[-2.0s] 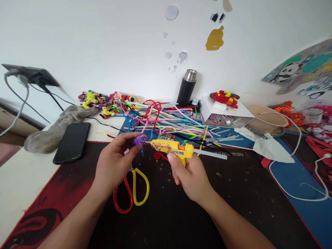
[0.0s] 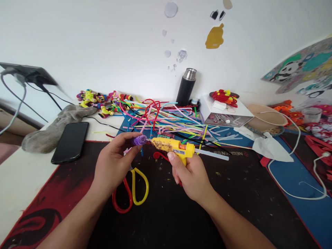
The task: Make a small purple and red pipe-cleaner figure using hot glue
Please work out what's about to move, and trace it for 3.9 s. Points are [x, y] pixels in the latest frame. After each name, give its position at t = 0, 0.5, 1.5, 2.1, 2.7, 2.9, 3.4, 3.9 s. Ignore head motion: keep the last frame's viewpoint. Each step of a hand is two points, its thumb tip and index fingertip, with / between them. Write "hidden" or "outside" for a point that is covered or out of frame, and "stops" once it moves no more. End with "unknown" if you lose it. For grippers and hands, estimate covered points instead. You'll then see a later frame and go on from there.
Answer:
right hand: [167, 152]/[177, 176] [167, 153]/[175, 176] [170, 151]/[165, 163] [167, 154]/[172, 174] stops

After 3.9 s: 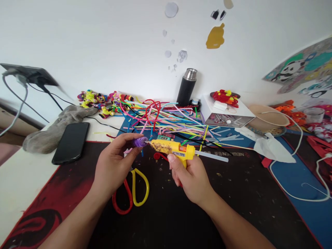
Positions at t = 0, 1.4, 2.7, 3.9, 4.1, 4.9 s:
yellow hot glue gun: [176, 149] [177, 148] [177, 148] [156, 168] [152, 170] [149, 180]
purple pipe-cleaner coil: [140, 142] [142, 143] [138, 140] [130, 134] [132, 136] [138, 138]
left hand: [143, 145]/[142, 137] [142, 146]/[144, 138] [142, 144]/[140, 135] [136, 139]/[131, 130] [137, 140]/[133, 130] [140, 143]/[140, 134]
right hand: [168, 154]/[174, 173] [169, 152]/[173, 173] [168, 153]/[174, 173] [156, 174]/[161, 172] [153, 178]/[157, 171] [160, 158]/[158, 155]

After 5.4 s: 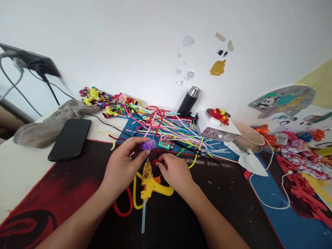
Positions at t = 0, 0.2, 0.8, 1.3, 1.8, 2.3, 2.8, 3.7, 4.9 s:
purple pipe-cleaner coil: [148, 145] [148, 145] [152, 149] [154, 152] [154, 153] [155, 154] [156, 153] [155, 155] [157, 158]
red pipe cleaner with coiled end: [156, 162] [157, 160] [170, 160] [171, 163] [170, 164] [169, 164] [167, 166] [163, 165] [167, 167]
left hand: [149, 149]/[150, 141] [150, 149]/[150, 142] [154, 152]/[153, 145] [155, 156]/[156, 149] [155, 156]/[157, 149] [156, 158]/[159, 150] [162, 157]/[160, 150] [160, 157]/[160, 151] [157, 161]/[163, 153]
right hand: [159, 162]/[158, 162] [160, 159]/[159, 161] [167, 147]/[167, 153] [167, 149]/[167, 158] [166, 150]/[166, 159] [164, 150]/[166, 160] [162, 153]/[164, 161] [161, 155]/[164, 165] [163, 154]/[166, 163]

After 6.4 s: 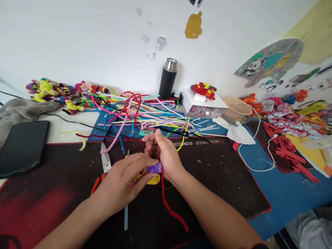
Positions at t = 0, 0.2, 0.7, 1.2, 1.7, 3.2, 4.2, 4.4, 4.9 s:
purple pipe-cleaner coil: [154, 168] [155, 168] [156, 169] [156, 169] [156, 169] [122, 143] [129, 146] [131, 148] [134, 152]
red pipe cleaner with coiled end: [163, 182] [161, 183] [160, 185] [160, 185] [160, 186] [138, 148] [145, 155] [144, 148] [142, 140]
left hand: [155, 170]/[161, 165] [156, 169]/[162, 167] [157, 170]/[162, 167] [157, 170]/[163, 168] [156, 170]/[164, 167] [131, 144]/[130, 134] [133, 148]/[131, 136] [134, 151]/[134, 147] [137, 155]/[138, 151]
right hand: [157, 126]/[145, 142] [155, 126]/[145, 143] [156, 127]/[146, 142] [156, 127]/[146, 144] [156, 126]/[146, 144] [143, 146]/[144, 144] [140, 154]/[138, 154] [140, 154]/[138, 156] [141, 151]/[142, 155]

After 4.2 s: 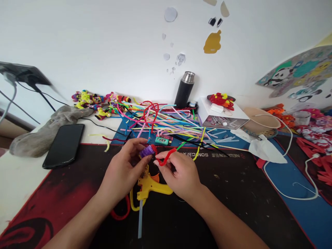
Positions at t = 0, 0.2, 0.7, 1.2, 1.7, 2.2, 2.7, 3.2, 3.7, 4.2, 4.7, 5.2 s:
purple pipe-cleaner coil: [147, 151] [149, 154] [151, 158] [155, 161] [156, 163] [154, 160] [148, 154] [149, 155] stops
red pipe cleaner with coiled end: [161, 163] [161, 155] [159, 147] [162, 146] [162, 148] [163, 156] [156, 150] stops
left hand: [151, 154]/[149, 143] [151, 157]/[151, 153] [153, 161]/[154, 158] [158, 164]/[159, 161] [160, 166]/[158, 160] [159, 164]/[161, 155] [155, 156]/[154, 146] [157, 158]/[155, 148] [157, 158]/[155, 147] [155, 161]/[154, 152] [156, 162]/[156, 153] [157, 159]/[156, 149]
right hand: [157, 161]/[155, 160] [156, 161]/[155, 162] [158, 158]/[158, 162] [158, 152]/[161, 158] [160, 150]/[162, 157] [163, 147]/[163, 154] [158, 154]/[159, 151] [157, 155]/[157, 151] [156, 155]/[157, 151] [156, 154]/[159, 153] [157, 153]/[162, 155] [157, 152]/[161, 155]

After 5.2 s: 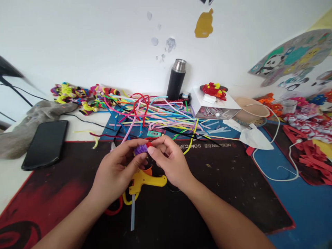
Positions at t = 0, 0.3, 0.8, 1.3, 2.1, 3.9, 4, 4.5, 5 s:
purple pipe-cleaner coil: [141, 149] [137, 147] [137, 148] [130, 144] [128, 142] hidden [136, 148] [142, 152] [145, 157]
red pipe cleaner with coiled end: [148, 144] [145, 142] [143, 143] [140, 143] [140, 144] [144, 148] [145, 148] [149, 148] [162, 151]
left hand: [147, 153]/[147, 143] [142, 147]/[142, 141] [140, 148]/[141, 141] [132, 145]/[133, 136] [134, 141]/[132, 134] unknown
right hand: [146, 146]/[152, 148] [153, 140]/[153, 141] [146, 149]/[144, 146] [142, 154]/[146, 157] [146, 152]/[150, 162] [147, 153]/[151, 162] [147, 153]/[151, 162] [149, 151]/[153, 159] [152, 148]/[155, 157]

